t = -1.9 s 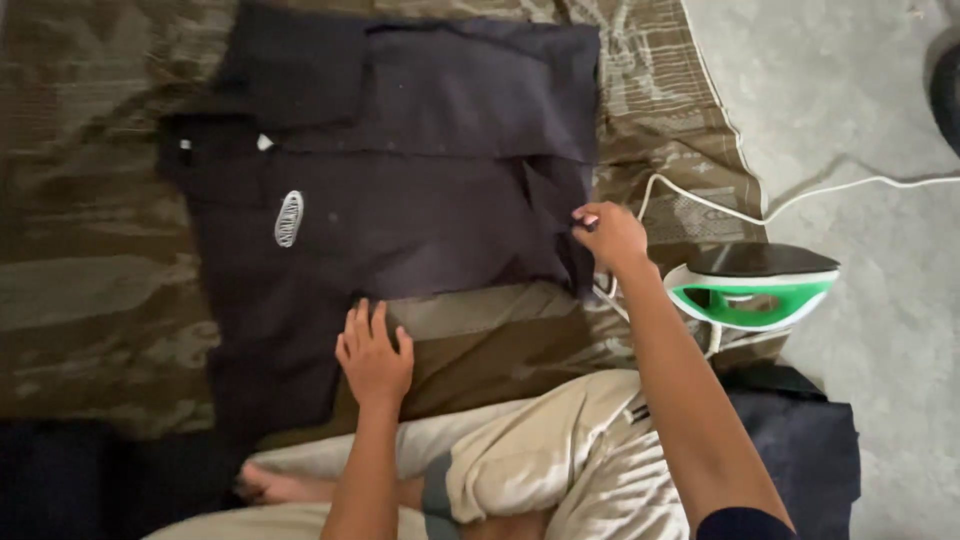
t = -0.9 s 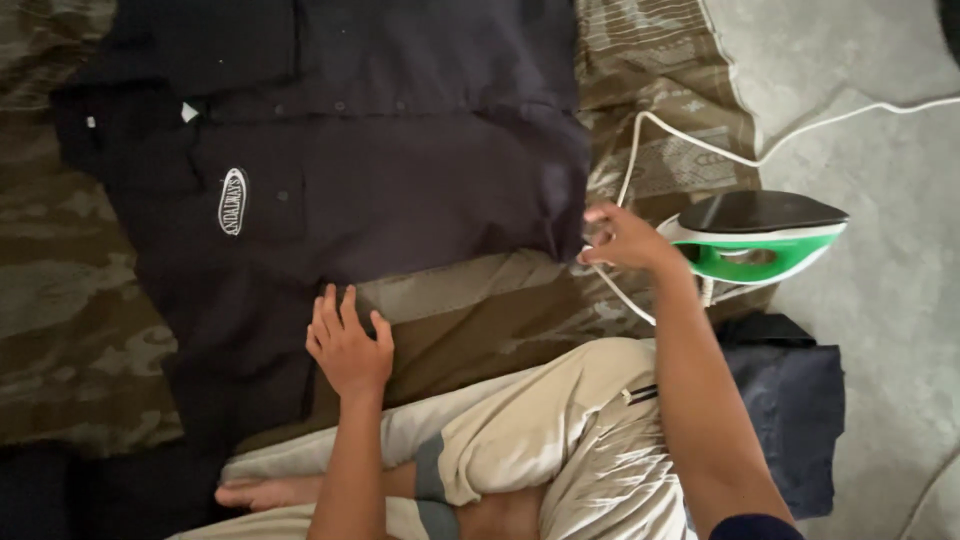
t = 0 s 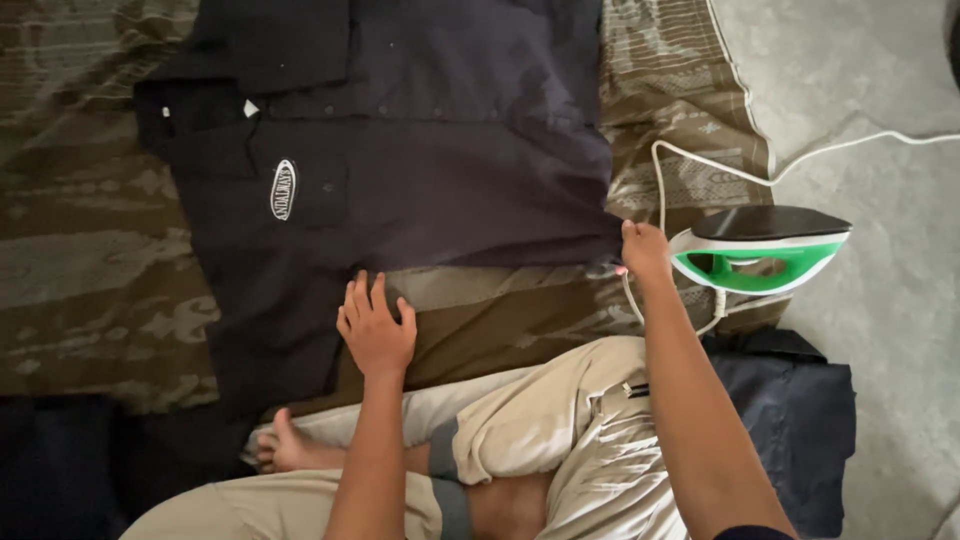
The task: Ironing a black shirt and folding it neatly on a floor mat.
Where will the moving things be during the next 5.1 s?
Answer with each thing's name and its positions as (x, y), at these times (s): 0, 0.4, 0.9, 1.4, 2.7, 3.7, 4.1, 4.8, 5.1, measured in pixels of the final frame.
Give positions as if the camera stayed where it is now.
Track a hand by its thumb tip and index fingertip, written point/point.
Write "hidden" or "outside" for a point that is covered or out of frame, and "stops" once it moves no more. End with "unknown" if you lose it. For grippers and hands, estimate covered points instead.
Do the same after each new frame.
black button-up shirt with oval logo: (387, 147) (378, 157) (397, 166) (394, 171) (389, 172) (392, 161) (388, 168) (377, 174) (388, 152)
left hand: (399, 305)/(380, 278) (337, 306)/(325, 290) (244, 345)/(231, 342) (239, 378)/(238, 377) (227, 346)/(223, 350) (232, 355)/(216, 355) (249, 389)/(242, 381) (278, 362)/(252, 349) (368, 308)/(350, 282)
right hand: (621, 226)/(622, 240) (558, 246)/(568, 231) (314, 377)/(333, 363) (346, 355)/(349, 336) (596, 261)/(614, 244) (459, 328)/(457, 313) (334, 375)/(345, 369) (606, 251)/(616, 240) (599, 219)/(617, 206)

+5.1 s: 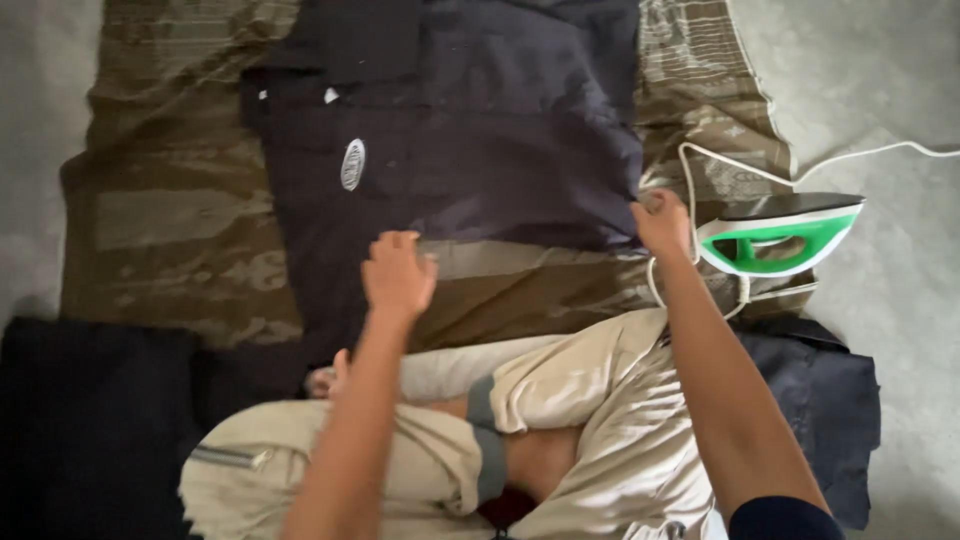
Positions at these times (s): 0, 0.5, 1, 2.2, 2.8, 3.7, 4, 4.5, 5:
green and white iron: (777, 235) (777, 235) (777, 235) (777, 235) (777, 235) (756, 237) (750, 239) (753, 231) (752, 231)
left hand: (428, 262)/(413, 239) (496, 255)/(471, 226) (497, 250)/(473, 222) (501, 261)/(477, 229) (547, 273)/(548, 235) (559, 275)/(555, 240) stops
right hand: (634, 205)/(652, 195) (637, 143)/(640, 140) (644, 115)/(651, 96) (611, 224)/(628, 195) (775, 284)/(817, 275) (762, 252)/(766, 252) (756, 251)/(757, 258) (762, 252)/(763, 264) (762, 253)/(762, 265)

